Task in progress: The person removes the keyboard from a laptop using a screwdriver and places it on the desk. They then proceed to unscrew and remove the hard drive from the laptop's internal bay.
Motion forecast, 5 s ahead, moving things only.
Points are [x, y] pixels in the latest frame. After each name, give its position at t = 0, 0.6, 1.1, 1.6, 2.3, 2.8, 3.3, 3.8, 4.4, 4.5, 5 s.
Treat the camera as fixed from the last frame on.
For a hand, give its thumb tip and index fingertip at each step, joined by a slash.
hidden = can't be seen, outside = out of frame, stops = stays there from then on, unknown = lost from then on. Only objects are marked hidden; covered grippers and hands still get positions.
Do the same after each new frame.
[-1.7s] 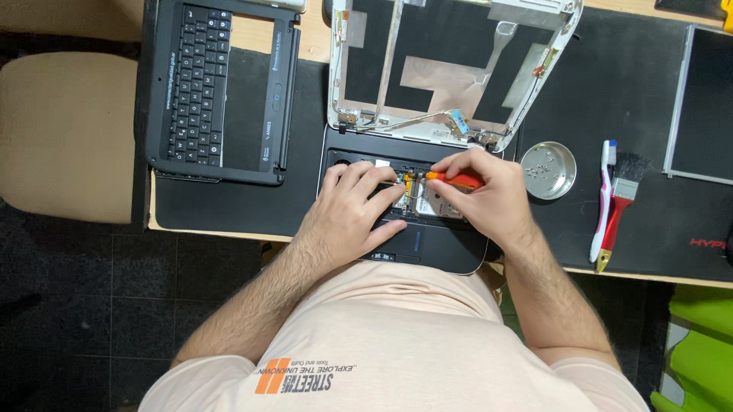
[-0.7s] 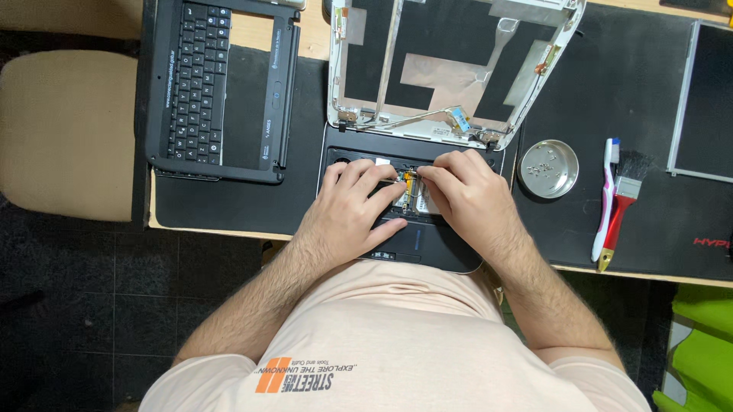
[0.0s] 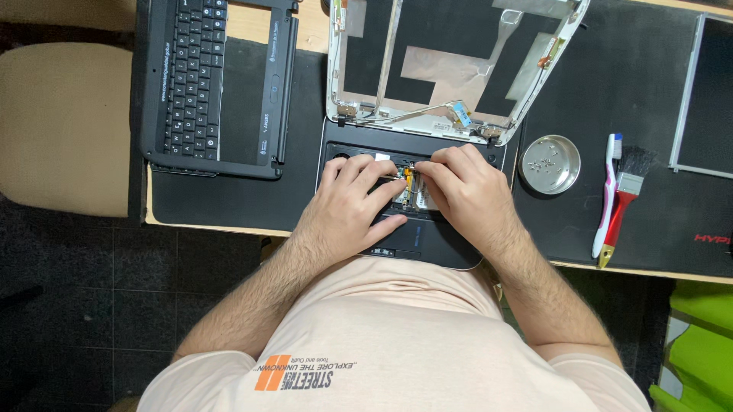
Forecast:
orange-red screwdriver: hidden hidden hidden hidden [433, 196] [420, 191] [466, 195] [507, 204] [448, 188] [449, 189] [457, 176]
left hand: [404, 216]/[402, 185] [405, 216]/[403, 185] [404, 215]/[402, 186] [404, 216]/[402, 186] [403, 215]/[401, 189] [402, 215]/[399, 190] [400, 212]/[392, 195] [401, 213]/[393, 194] [401, 212]/[397, 194] [400, 212]/[397, 195] [402, 215]/[394, 205]
right hand: [429, 171]/[425, 169] [428, 169]/[424, 168] [431, 175]/[427, 172] [427, 181]/[422, 178] [420, 178]/[418, 172] [413, 183]/[417, 175] [453, 202]/[465, 178] [493, 199]/[494, 188] [450, 190]/[438, 172] [440, 189]/[435, 166] [447, 179]/[483, 147]

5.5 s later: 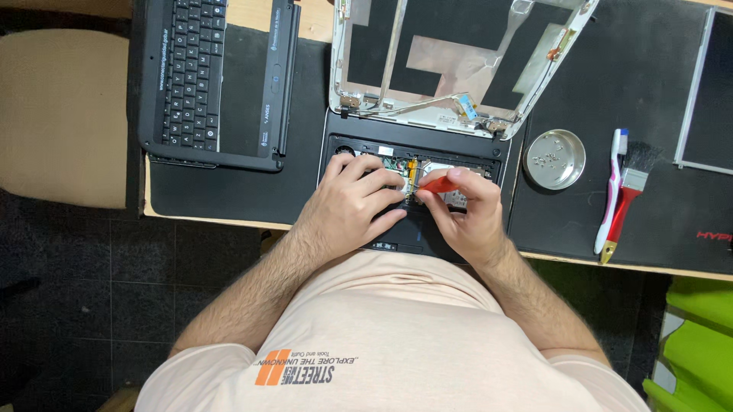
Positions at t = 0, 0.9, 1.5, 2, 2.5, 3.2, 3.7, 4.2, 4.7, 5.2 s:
orange-red screwdriver: [436, 185] [426, 198] [431, 196] [433, 198] [430, 188] [435, 182] [476, 173] [606, 168] [564, 180] [415, 189]
right hand: [420, 190]/[451, 166] [438, 208]/[435, 196] [442, 191]/[424, 185] [431, 202]/[431, 188] [443, 181]/[419, 174] [417, 193]/[423, 155] [474, 176]/[476, 155] [573, 160]/[584, 163] [520, 168]/[544, 192] [421, 195]/[424, 184]

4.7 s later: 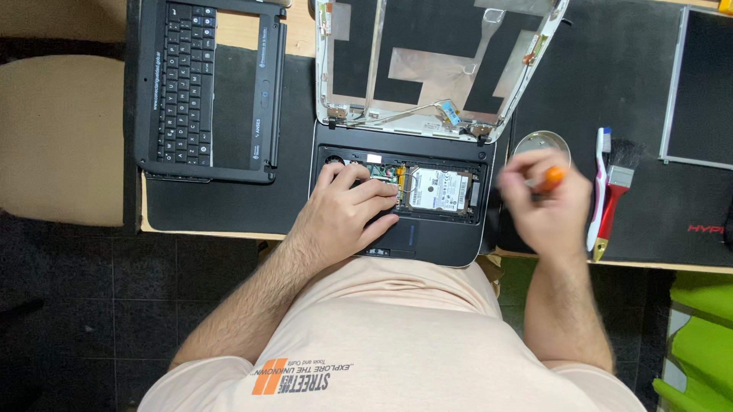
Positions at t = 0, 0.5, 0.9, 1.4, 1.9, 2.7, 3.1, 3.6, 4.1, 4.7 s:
orange-red screwdriver: [549, 180] [405, 194] [393, 199] [398, 193] [452, 187] [453, 192] [465, 191] [472, 192] [471, 194] [470, 198]
small white wireless card: hidden hidden hidden hidden [390, 196] [352, 191] [332, 188] [295, 191] stops
left hand: [397, 212]/[391, 204] [397, 216]/[387, 207] [397, 217]/[384, 207] [394, 217]/[388, 207] [390, 208]/[389, 197] [410, 205]/[400, 185] [343, 195]/[333, 171] [300, 198]/[294, 180] [390, 208]/[373, 161] [398, 219]/[382, 157]
right hand: [506, 170]/[530, 192] [412, 201]/[413, 189] [409, 192]/[413, 193] [404, 199]/[406, 182] [429, 191]/[438, 182] [425, 192]/[444, 197] [429, 192]/[452, 200] [433, 194]/[455, 201] [459, 201]/[477, 204] [471, 197]/[479, 201]

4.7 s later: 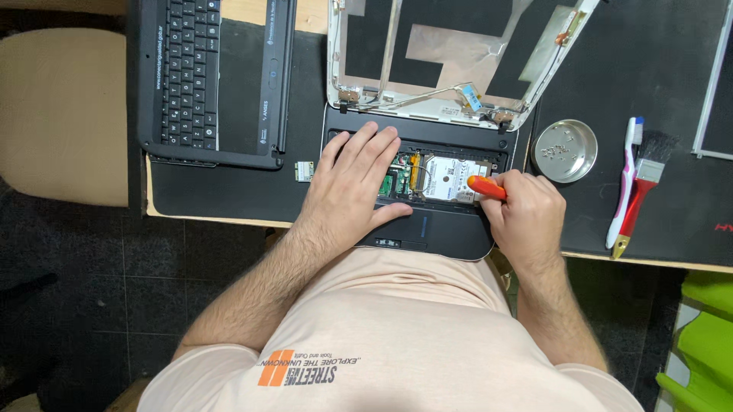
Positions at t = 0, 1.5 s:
orange-red screwdriver: [488, 188] [576, 188]
silver laptop hard drive: [452, 180] [471, 187]
left hand: [411, 208]/[397, 142] [420, 227]/[396, 148]
right hand: [489, 187]/[497, 190] [506, 182]/[544, 196]

